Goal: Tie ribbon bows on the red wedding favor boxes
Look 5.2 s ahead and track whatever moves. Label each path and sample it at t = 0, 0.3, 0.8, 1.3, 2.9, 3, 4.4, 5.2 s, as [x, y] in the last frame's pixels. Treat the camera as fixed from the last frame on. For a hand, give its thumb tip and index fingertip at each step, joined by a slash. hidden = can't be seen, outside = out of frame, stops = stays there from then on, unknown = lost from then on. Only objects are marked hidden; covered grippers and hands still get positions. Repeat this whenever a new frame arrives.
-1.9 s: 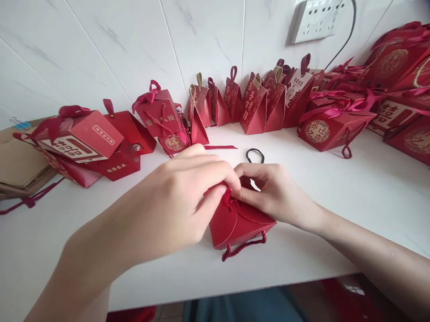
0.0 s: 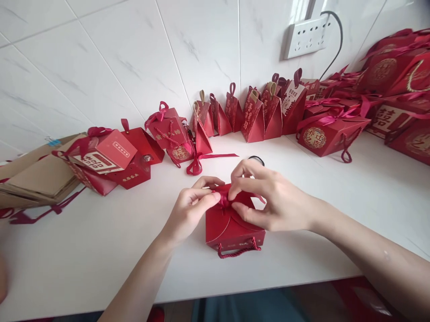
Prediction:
red favor box with rope handle: [233, 220] [233, 220] [235, 218] [236, 225] [208, 222] [208, 222] [195, 230] [201, 225]
left hand: [219, 193]/[215, 214] [217, 196]/[214, 221] [212, 204]/[213, 219] [205, 215]/[201, 234] [165, 227]/[172, 212] [168, 223]/[176, 216] outside [183, 209]/[181, 234]
right hand: [235, 202]/[229, 202] [234, 204]/[233, 206] [247, 207]/[246, 213] [256, 217]/[264, 227] outside [263, 266]/[259, 250] [270, 233]/[262, 224] [216, 200]/[232, 218]

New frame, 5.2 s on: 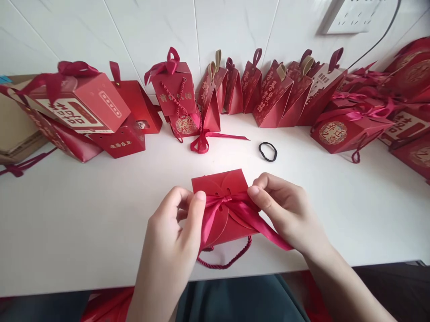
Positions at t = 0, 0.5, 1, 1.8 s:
left hand: [203, 189]/[197, 218] [194, 193]/[187, 223] [202, 193]/[188, 224] [188, 194]/[196, 205]
right hand: [248, 183]/[257, 205] [255, 179]/[263, 203] [246, 183]/[262, 209] [274, 206]/[254, 183]

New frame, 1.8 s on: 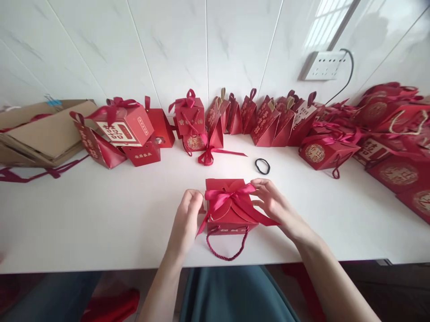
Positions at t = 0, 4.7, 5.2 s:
red favor box with rope handle: [228, 206] [222, 130] [222, 130]
red ribboned favor box with cream double-happiness label: [124, 125] [127, 178] [192, 193]
left hand: [201, 190]/[205, 202] [237, 215]/[230, 224] [150, 168]/[154, 190]
right hand: [260, 198]/[249, 187] [140, 198]/[121, 151] [230, 163]/[224, 174]

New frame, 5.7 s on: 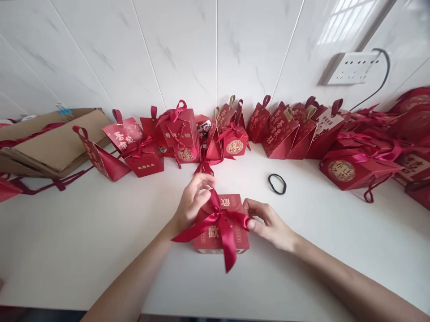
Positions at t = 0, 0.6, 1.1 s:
left hand: [209, 190]/[214, 184] [213, 202]/[200, 213] [222, 224]/[210, 215]
right hand: [244, 222]/[248, 223] [239, 274]/[232, 255] [257, 300]/[243, 272]

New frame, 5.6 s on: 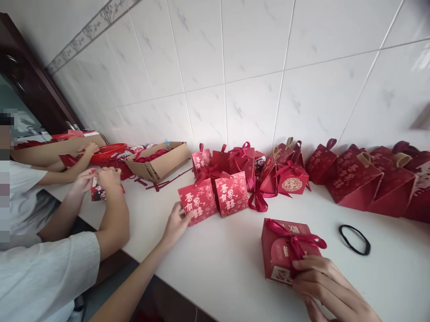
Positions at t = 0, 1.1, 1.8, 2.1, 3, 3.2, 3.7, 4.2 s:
red ribboned favor box with cream double-happiness label: hidden [294, 257] hidden hidden [297, 251] [304, 248] [309, 261] [308, 258]
red floral pyramid favor box: [231, 194] [224, 184] [224, 183] [224, 183] [225, 176] [229, 178] stops
red floral pyramid favor box: [198, 202] [193, 189] [199, 175] stops
left hand: [190, 205]/[184, 200] [219, 212]/[225, 208] [208, 189]/[197, 175] [210, 188]/[198, 178] [237, 187]/[228, 175] [253, 197]/[259, 198] [291, 231]/[289, 233] [282, 220]/[262, 229]

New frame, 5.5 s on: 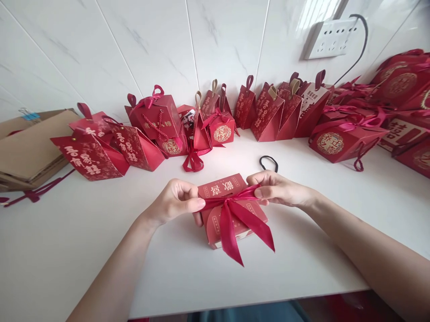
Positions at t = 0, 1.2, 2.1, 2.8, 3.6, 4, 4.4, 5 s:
red ribboned favor box with cream double-happiness label: [230, 211] [230, 192] [229, 188] [229, 195] [231, 196] [224, 204] [225, 199] [222, 191]
left hand: [208, 206]/[189, 211] [201, 180]/[204, 189] [225, 206]/[231, 177] [222, 200]/[232, 190] [222, 205]/[237, 188] [196, 177]/[203, 176] [207, 178]/[195, 192] [199, 171]/[193, 186]
right hand: [254, 197]/[267, 197] [244, 203]/[237, 155] [234, 207]/[225, 208] [234, 222]/[227, 226] [271, 153]/[261, 175] [242, 177]/[259, 193] [241, 178]/[255, 190] [242, 176]/[247, 184]

